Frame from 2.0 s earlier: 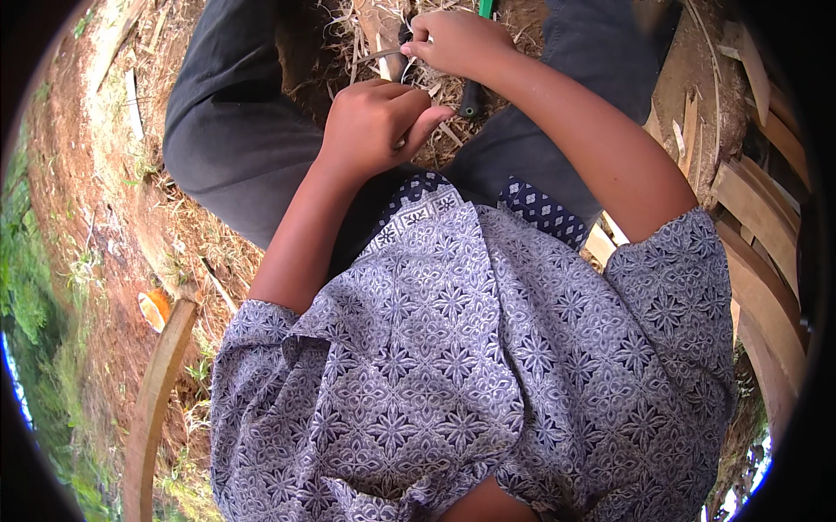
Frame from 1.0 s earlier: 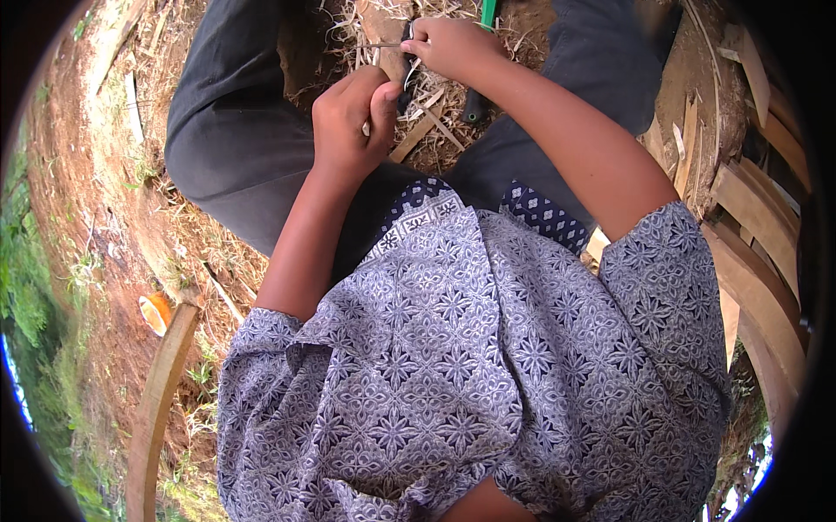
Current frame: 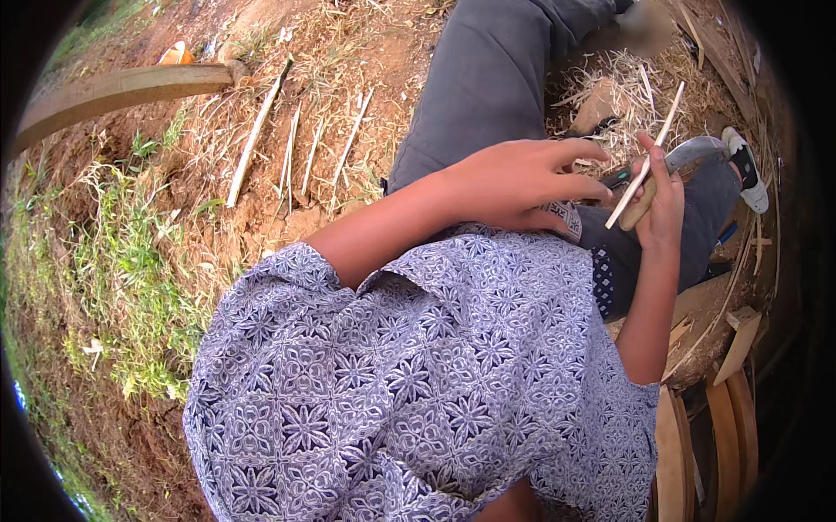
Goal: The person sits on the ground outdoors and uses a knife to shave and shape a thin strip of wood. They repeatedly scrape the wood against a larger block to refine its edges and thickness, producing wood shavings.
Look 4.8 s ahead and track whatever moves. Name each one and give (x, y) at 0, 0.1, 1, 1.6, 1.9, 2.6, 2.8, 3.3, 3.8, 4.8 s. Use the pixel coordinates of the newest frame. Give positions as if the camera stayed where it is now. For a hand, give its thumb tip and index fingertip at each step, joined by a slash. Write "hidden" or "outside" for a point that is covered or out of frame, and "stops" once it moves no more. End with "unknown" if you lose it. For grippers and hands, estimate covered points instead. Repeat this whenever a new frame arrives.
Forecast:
curved knife with wooden handle: (667, 167) (671, 153) (629, 142) (669, 173) (675, 175) (682, 181) (684, 181) (682, 180) (677, 160) (614, 133)
thin tapered wood strip: (648, 157) (657, 147) (610, 123) (649, 120) (652, 117) (662, 122) (665, 125) (667, 128) (657, 122) (593, 121)
slender pale wood stick: (353, 136) (353, 136) (541, 45) (675, 113) (682, 111) (693, 117) (696, 119) (700, 127) outside hidden
left hand: (557, 215)/(587, 186) (482, 138)/(488, 104) (523, 50)/(521, 8) (650, 131)/(663, 88) (657, 136)/(669, 88) (665, 140)/(676, 94) (665, 142)/(681, 98) (665, 139)/(683, 92) outside (566, 164)/(606, 138)
right hand: (653, 147)/(636, 134) (663, 137)/(646, 124) (614, 141)/(591, 115) (646, 150)/(628, 127) (652, 149)/(633, 127) (658, 159)/(639, 134) (661, 160)/(642, 135) (666, 157)/(641, 130) (664, 141)/(636, 108) (606, 112)/(577, 107)

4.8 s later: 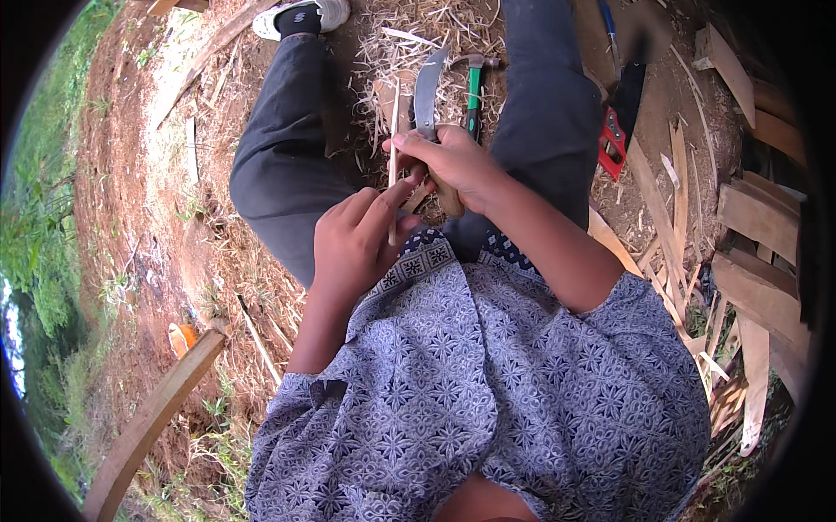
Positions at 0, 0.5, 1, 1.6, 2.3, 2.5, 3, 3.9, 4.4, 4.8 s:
curved knife with wooden handle: (426, 128) (455, 106) (430, 131) (427, 123) (431, 116) (431, 113) (434, 102) (450, 107) (446, 105) (443, 97)
thin tapered wood strip: (393, 159) (362, 155) (376, 157) (382, 151) (385, 147) (387, 145) (397, 139) (427, 146) (433, 145) (433, 143)
left hand: (406, 219)/(402, 173) (340, 167)/(357, 163) (363, 166)/(374, 162) (368, 161)/(380, 158) (374, 156)/(386, 153) (377, 154)/(388, 152) (390, 152)/(399, 150) (430, 173)/(435, 167) (441, 172)/(443, 166) (445, 173)/(444, 169)
right hand: (394, 137)/(388, 148) (447, 109)/(446, 93) (434, 132)/(430, 129) (433, 125)/(425, 121) (433, 117)/(438, 115) (434, 117)/(438, 115) (438, 103)/(448, 104) (453, 104)/(467, 101) (451, 103)/(459, 97) (445, 96)/(458, 95)

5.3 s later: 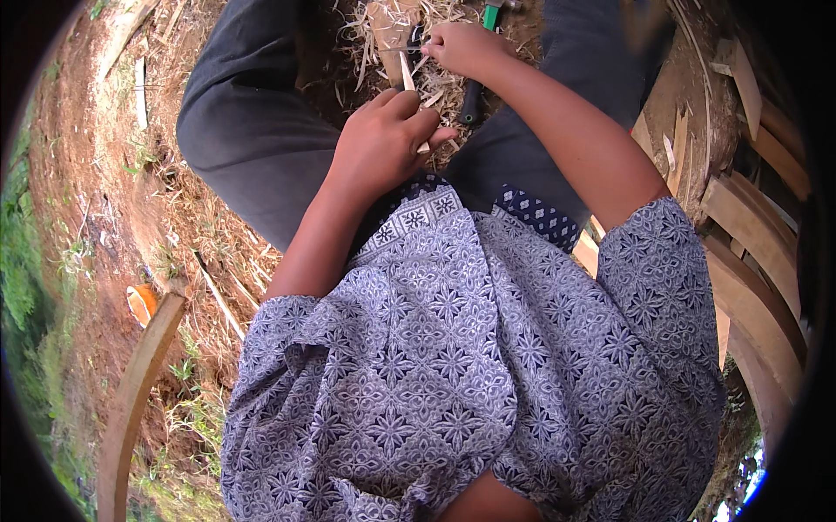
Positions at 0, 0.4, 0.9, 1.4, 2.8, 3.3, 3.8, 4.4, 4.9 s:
curved knife with wooden handle: (419, 48) (424, 53) (416, 45) (419, 23) (466, 29) (470, 15) (473, 12) (474, 13) (474, 25)
thin tapered wood strip: (411, 89) (408, 85) (413, 89) (396, 85) (305, 18) outside outside outside (371, 70)
left hand: (450, 134)/(424, 129) (438, 120)/(420, 123) (442, 129)/(428, 127) (413, 112)/(396, 105) (268, 10)/(265, 5) outside outside outside (371, 101)/(377, 83)
right hand: (424, 50)/(441, 48) (429, 53)/(453, 51) (422, 46)/(442, 46) (425, 27)/(435, 25) (462, 19)/(458, 22) (473, 10)/(461, 11) (476, 7)/(467, 8) (479, 5)/(472, 8) (474, 21)/(463, 10)

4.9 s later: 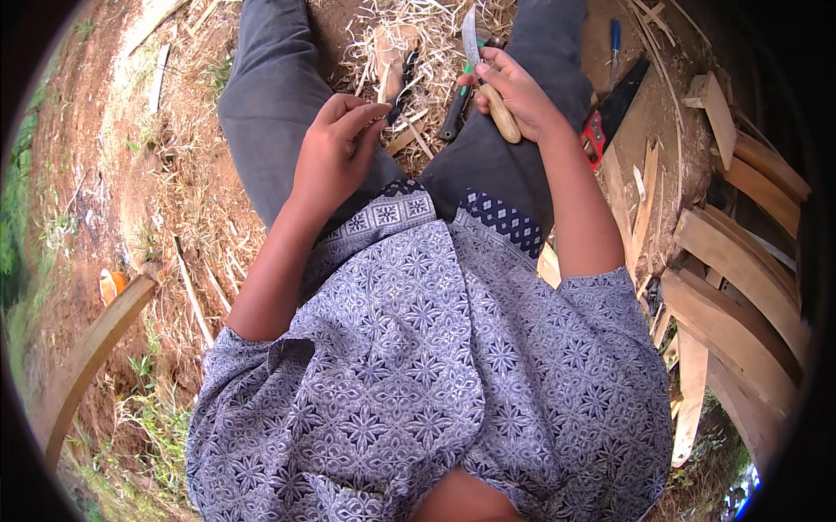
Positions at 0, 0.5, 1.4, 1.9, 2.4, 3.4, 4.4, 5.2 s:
curved knife with wooden handle: (477, 69) (481, 95) (420, 88) (407, 83) (404, 102) (429, 140) (425, 118) (421, 104)
thin tapered wood strip: (381, 95) (382, 109) (413, 123) (399, 119) (393, 114) (414, 148) (416, 141) (412, 139)
left hand: (377, 123)/(385, 108) (382, 139)/(393, 127) (425, 165)/(424, 160) (415, 153)/(409, 148) (396, 133)/(391, 131) (424, 179)/(422, 176) (429, 176)/(425, 172) (424, 166)/(421, 164)
right hand: (477, 65)/(470, 55) (461, 84)/(455, 78) (423, 94)/(428, 90) (412, 84)/(417, 83) (405, 101)/(414, 100) (433, 142)/(441, 139) (427, 119)/(434, 114) (425, 107)/(432, 104)

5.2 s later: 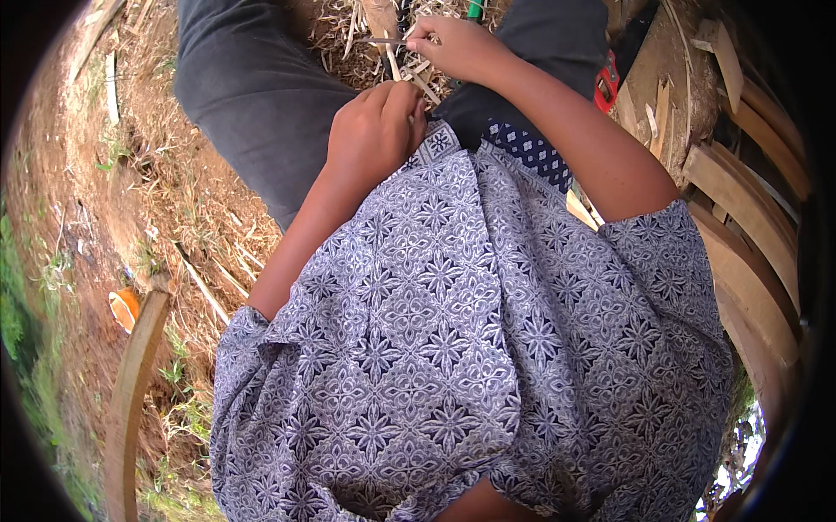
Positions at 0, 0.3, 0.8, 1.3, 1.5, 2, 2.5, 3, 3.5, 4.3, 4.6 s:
curved knife with wooden handle: (405, 42) (401, 41) (405, 58) (401, 72) (399, 46) (423, 69) (415, 28) (423, 73) (425, 68) (391, 22) (413, 26)
thin tapered wood strip: (396, 73) (396, 72) (379, 69) (383, 79) (389, 76) (397, 76) (406, 76) (395, 76) (391, 79) (366, 70) (318, 68)
left hand: (414, 101)/(411, 100) (415, 98)/(411, 96) (395, 91)/(389, 91) (403, 108)/(395, 100) (409, 106)/(402, 96) (420, 111)/(413, 106) (430, 111)/(418, 104) (424, 111)/(411, 106) (414, 105)/(406, 99) (374, 91)/(370, 90) (314, 76)/(323, 80)
right hand: (409, 43)/(418, 41) (409, 42)/(416, 41) (409, 57)/(420, 56) (410, 71)/(417, 70) (407, 50)/(413, 49) (426, 71)/(433, 68) (422, 35)/(431, 34) (428, 72)/(437, 68) (429, 70)/(437, 68) (398, 26)/(400, 27) (410, 21)/(405, 23)

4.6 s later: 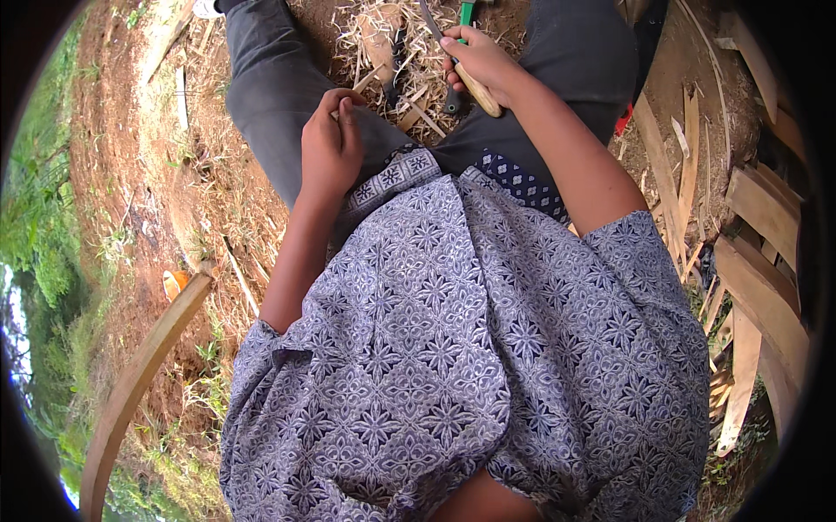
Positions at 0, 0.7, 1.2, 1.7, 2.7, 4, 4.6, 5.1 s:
curved knife with wooden handle: (445, 46) (416, 48) (414, 71) (430, 44) (484, 76) (492, 69) (487, 76) (483, 76)
thin tapered wood strip: (354, 91) (318, 91) (375, 99) (384, 85) (370, 61) (389, 60) (371, 48) (369, 46)
left hand: (350, 100)/(360, 102) (304, 106)/(313, 109) (380, 125)/(376, 121) (378, 104)/(386, 105) (245, 33)/(266, 32) (391, 61)/(417, 76) (377, 58)/(402, 71) (371, 57)/(397, 67)
right hand: (442, 41)/(438, 43) (407, 44)/(405, 46) (422, 74)/(423, 71) (435, 52)/(440, 50) (466, 80)/(456, 55) (462, 69)/(468, 49) (457, 83)/(466, 59) (456, 80)/(468, 70)

